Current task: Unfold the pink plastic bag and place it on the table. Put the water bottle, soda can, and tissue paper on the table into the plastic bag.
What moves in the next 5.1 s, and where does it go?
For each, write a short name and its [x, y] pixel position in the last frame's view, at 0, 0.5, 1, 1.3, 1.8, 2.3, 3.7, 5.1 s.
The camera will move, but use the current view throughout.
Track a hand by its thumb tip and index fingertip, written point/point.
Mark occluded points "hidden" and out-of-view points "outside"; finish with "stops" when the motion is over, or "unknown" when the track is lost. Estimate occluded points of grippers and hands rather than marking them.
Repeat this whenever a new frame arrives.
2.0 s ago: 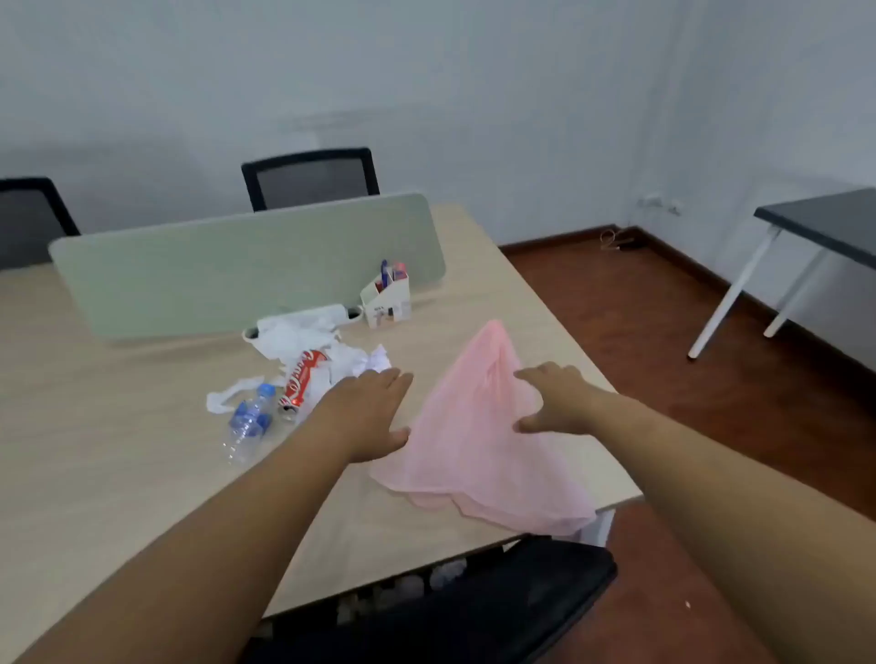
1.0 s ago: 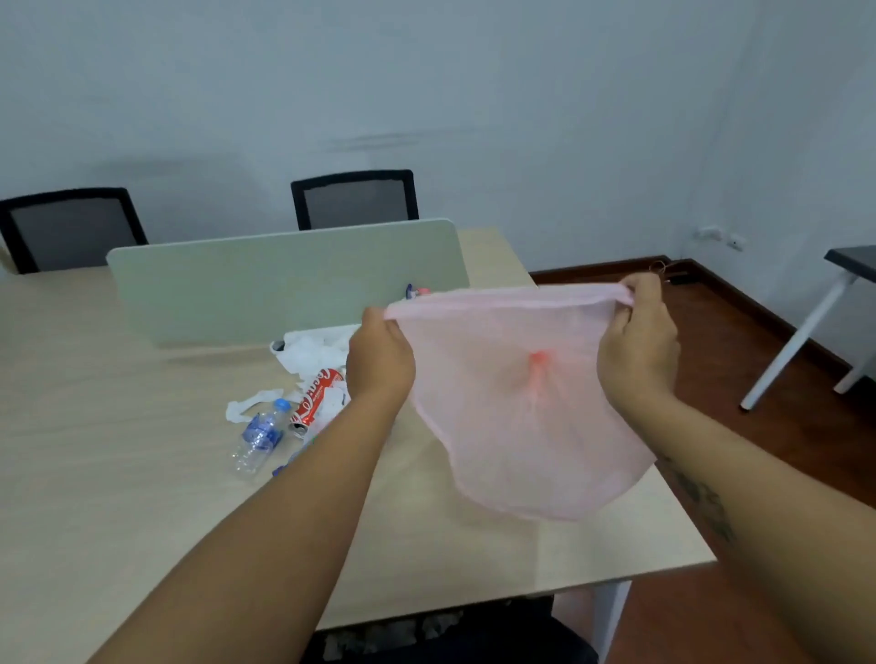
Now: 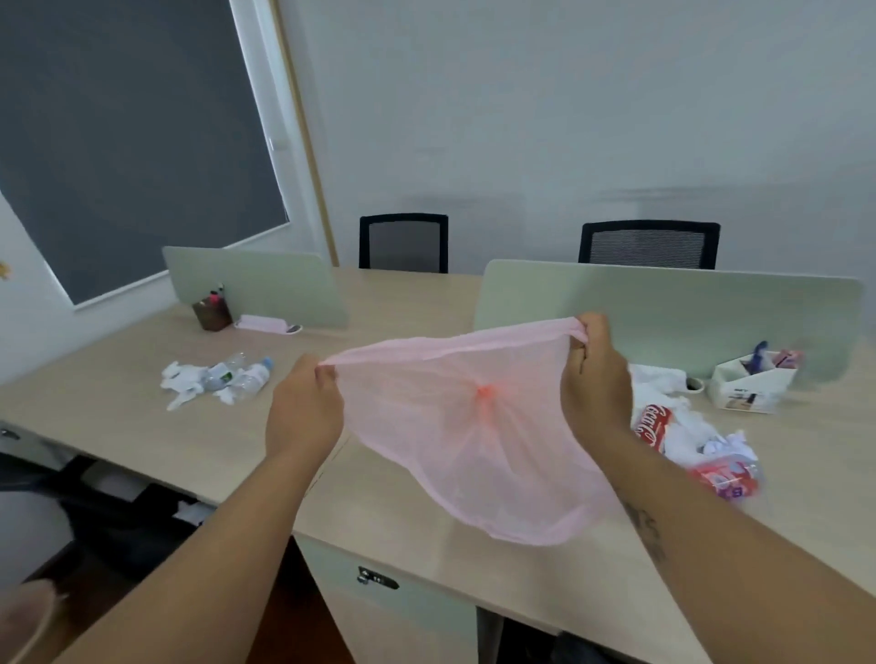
pink plastic bag: [479, 424] [429, 412] [405, 384] [383, 380] [379, 368] [418, 374] [453, 380] [437, 350]
plastic bottle with red label: [723, 479] [723, 479] [723, 479] [723, 479] [723, 479] [723, 479] [681, 463] [461, 393]
left hand: [314, 366]/[326, 380] [331, 356]/[341, 358] [379, 316]/[370, 324] [358, 333]/[362, 339] [360, 306]/[356, 316] [403, 326]/[403, 335] [465, 333]/[468, 345] [432, 298]/[437, 312]
right hand: [581, 335]/[572, 325] [500, 371]/[495, 372] [449, 364]/[438, 367] [452, 336]/[442, 340] [461, 348]/[455, 354] [526, 384]/[544, 379] [617, 469]/[669, 474] [461, 414]/[478, 402]

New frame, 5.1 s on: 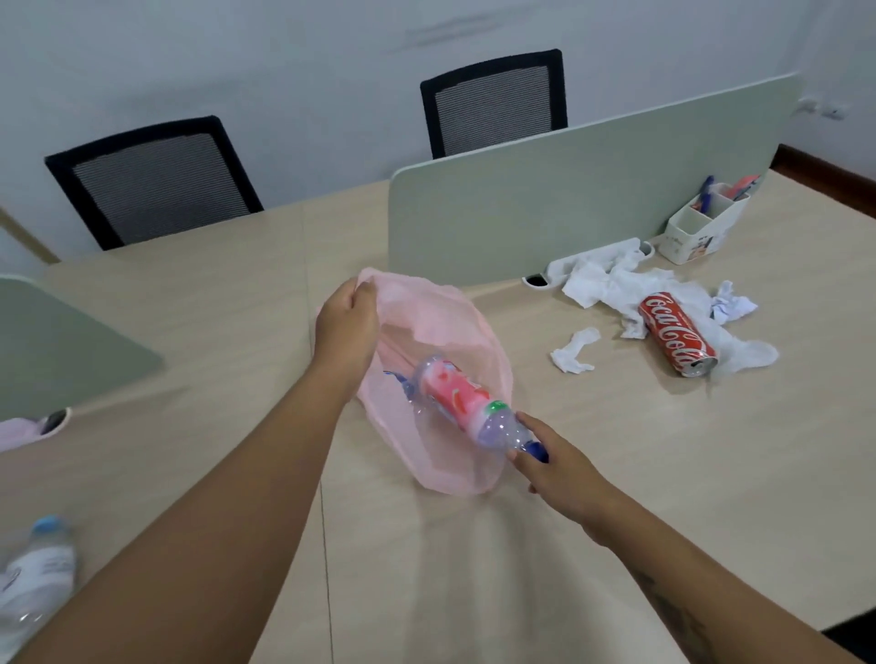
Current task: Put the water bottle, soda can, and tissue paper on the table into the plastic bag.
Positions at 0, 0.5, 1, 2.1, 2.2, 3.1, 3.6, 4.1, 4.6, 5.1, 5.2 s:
pink plastic bag: [435, 376] [456, 385] [475, 376] [458, 382] [461, 383] [463, 377] [465, 367] [470, 369] [474, 365] [479, 361] [498, 354]
plastic bottle with red label: [472, 407] [439, 361] [439, 361] [439, 361] [439, 361] [439, 361] hidden hidden hidden hidden hidden
red Coca-Cola can: [676, 334] [676, 334] [653, 327] hidden hidden hidden hidden hidden hidden hidden hidden
bunch of white tissue strips: [575, 352] [575, 352] [575, 352] [575, 352] [575, 352] [542, 353] [431, 382] [480, 406] stops
ragged white tissue: [698, 304] [698, 304] [698, 304] [698, 304] [698, 304] [698, 304] [698, 304] [698, 304] [551, 328] [533, 364] [530, 370]
left hand: [366, 285]/[384, 305] [430, 296]/[445, 301] [465, 276]/[469, 282] [416, 290]/[436, 291] [431, 294]/[445, 295] [446, 289]/[457, 293] [428, 266]/[441, 266] [462, 278]/[475, 286] [460, 270]/[476, 278] [482, 268]/[494, 280] [505, 258]/[515, 274]
right hand: [512, 449]/[511, 411] [607, 365]/[614, 345] [657, 354]/[682, 325] [543, 370]/[548, 344] [606, 366]/[628, 331] [552, 378]/[556, 365] [420, 381]/[410, 338] [633, 369]/[647, 334] [522, 363]/[522, 362] [595, 345]/[608, 315] [634, 336]/[658, 297]

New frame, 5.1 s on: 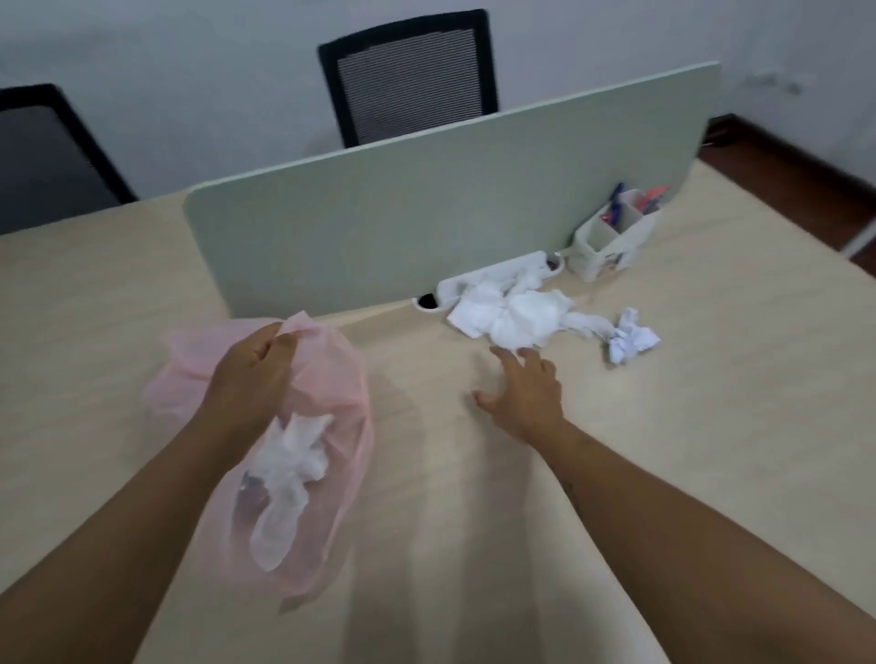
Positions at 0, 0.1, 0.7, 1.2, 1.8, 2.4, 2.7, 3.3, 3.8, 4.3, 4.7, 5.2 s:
pink plastic bag: [281, 452] [307, 442] [349, 393] [347, 392] [292, 429] [286, 437] [307, 416] [332, 376] [334, 380] [290, 437] [269, 439] [166, 341]
ragged white tissue: [365, 444] [366, 448] [375, 461] [375, 461] [375, 461] [375, 461] [375, 461] [375, 461] [375, 461] hidden hidden hidden
large wad of white tissues: [517, 315] [517, 315] [517, 315] [539, 338] [342, 409] [326, 434] stops
torn white tissue pieces: hidden hidden hidden [492, 329] [492, 329] [492, 329] [485, 341] [493, 313] [528, 321] [352, 393] hidden hidden
left hand: [292, 326]/[316, 337] [323, 313]/[344, 328] [381, 279]/[400, 283] [380, 276]/[398, 290] [249, 286]/[284, 296] [208, 306]/[248, 319] [280, 299]/[305, 323] [335, 275]/[359, 296] [329, 275]/[352, 293] [240, 307]/[277, 316] [115, 317]/[158, 347] outside
right hand: [473, 393]/[495, 352] [521, 380]/[554, 330] [514, 339]/[564, 287] [571, 362]/[567, 347] [347, 418]/[344, 416] [337, 381]/[345, 376] [459, 358]/[480, 319] [504, 330]/[498, 318] [522, 328]/[525, 317] [328, 414]/[331, 411] [350, 396]/[386, 361] [378, 258]/[368, 268]

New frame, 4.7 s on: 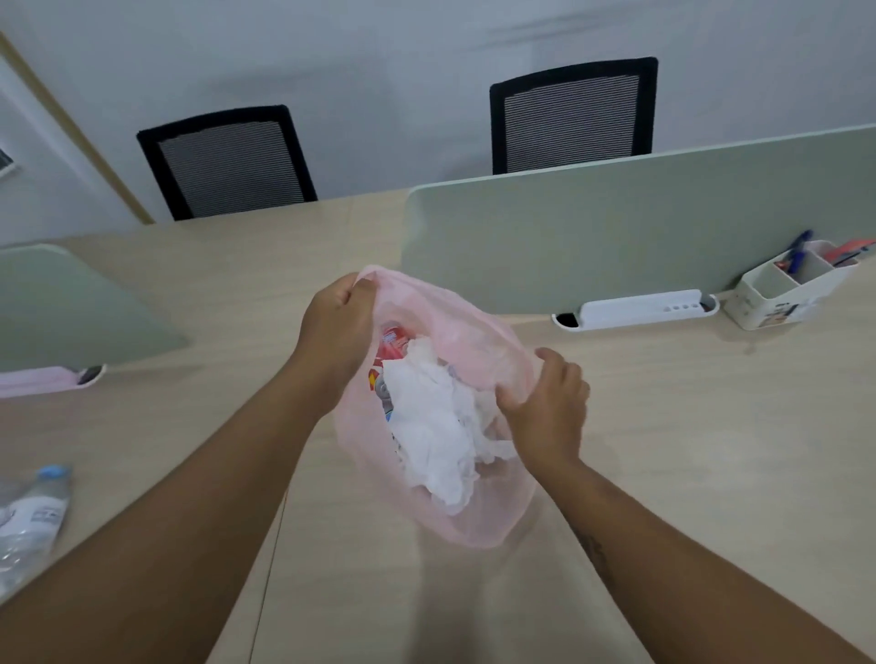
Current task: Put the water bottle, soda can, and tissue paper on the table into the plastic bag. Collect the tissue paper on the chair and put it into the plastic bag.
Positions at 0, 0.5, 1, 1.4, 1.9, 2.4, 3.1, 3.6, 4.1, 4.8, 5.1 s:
pink plastic bag: [438, 404] [399, 299] [487, 335] [599, 493] [697, 631] outside outside [755, 636] outside [712, 602] outside
left hand: [364, 275]/[387, 304] [195, 189]/[239, 232] [304, 163]/[317, 215] [556, 323]/[578, 349] [813, 523]/[839, 546] outside outside outside outside [677, 622]/[650, 572] [781, 548]/[789, 529]
right hand: [500, 386]/[537, 361] [573, 261]/[559, 270] [773, 266]/[753, 272] outside outside unknown

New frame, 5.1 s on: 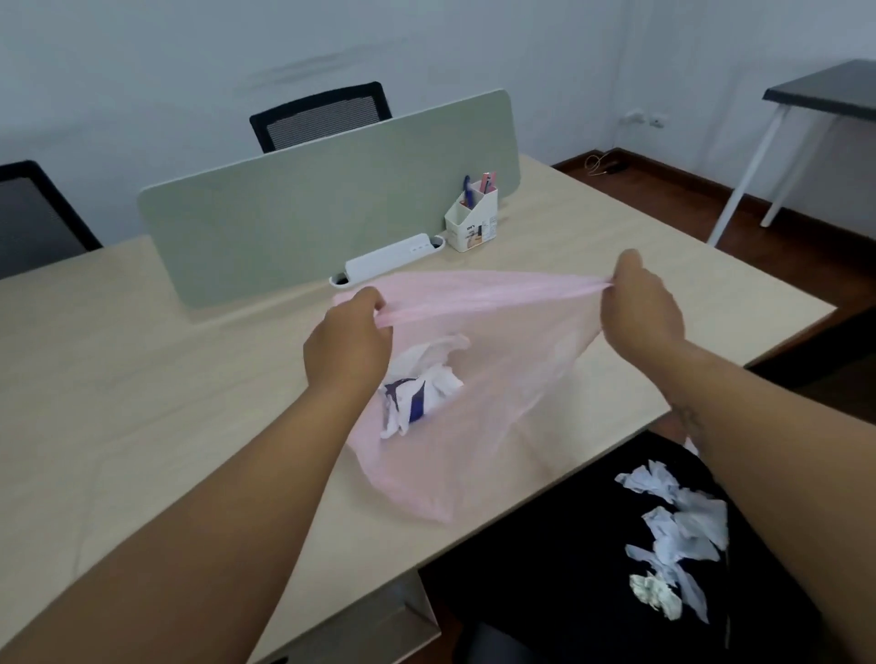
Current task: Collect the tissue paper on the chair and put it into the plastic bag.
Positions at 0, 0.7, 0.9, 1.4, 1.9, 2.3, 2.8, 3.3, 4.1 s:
pink plastic bag: [452, 376] [541, 374] [536, 372] [528, 362] [521, 363] [560, 365] [535, 352] [535, 365] [535, 360]
bunch of crumpled white and yellowish tissues: [673, 559] [673, 559] [673, 559] [681, 542] [670, 537] [666, 399] [509, 370] stops
bunch of white tissue scraps: [649, 481] [649, 481] [649, 481] [649, 481] [649, 481] [649, 481] [649, 481] [649, 481] [634, 538]
left hand: [371, 319]/[382, 311] [522, 364]/[525, 366] [543, 383]/[537, 383] [551, 394]/[544, 389] [550, 400]/[545, 391] [558, 296]/[547, 321] [526, 299]/[517, 325] [571, 400]/[563, 403] [565, 405]/[553, 415]
right hand: [631, 287]/[624, 282] [652, 483]/[691, 451] [639, 553]/[666, 505] [651, 557]/[667, 543] [660, 530]/[662, 524] [676, 409]/[674, 404] [608, 404]/[610, 399] [650, 513]/[688, 490] [617, 536]/[633, 517]

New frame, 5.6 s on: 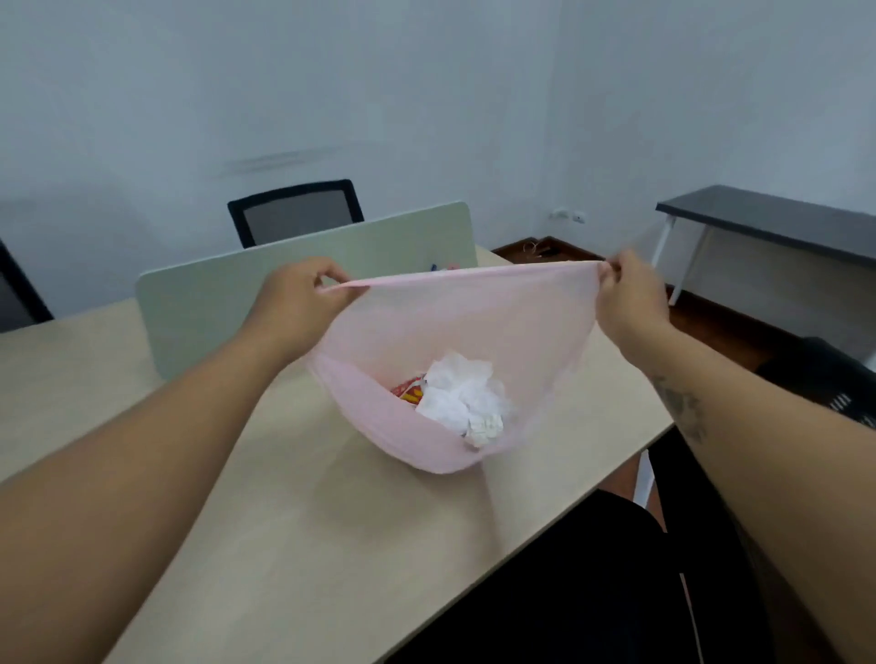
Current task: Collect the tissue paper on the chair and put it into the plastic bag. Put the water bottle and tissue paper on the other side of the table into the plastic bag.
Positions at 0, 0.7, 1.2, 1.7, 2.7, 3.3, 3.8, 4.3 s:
pink plastic bag: [452, 363] [478, 424] [407, 427] [404, 410] [344, 454] [58, 453] outside outside
black mesh office chair: [684, 548] [684, 548] [758, 605] [709, 607] [656, 595] hidden hidden hidden
left hand: [364, 286]/[354, 297] [397, 220]/[393, 233] [427, 175]/[419, 195] [449, 176]/[436, 204] [337, 211]/[325, 242] outside outside outside
right hand: [605, 271]/[597, 283] [737, 337]/[750, 335] outside [839, 550]/outside [403, 437]/[463, 393] [201, 292]/[217, 305] outside outside

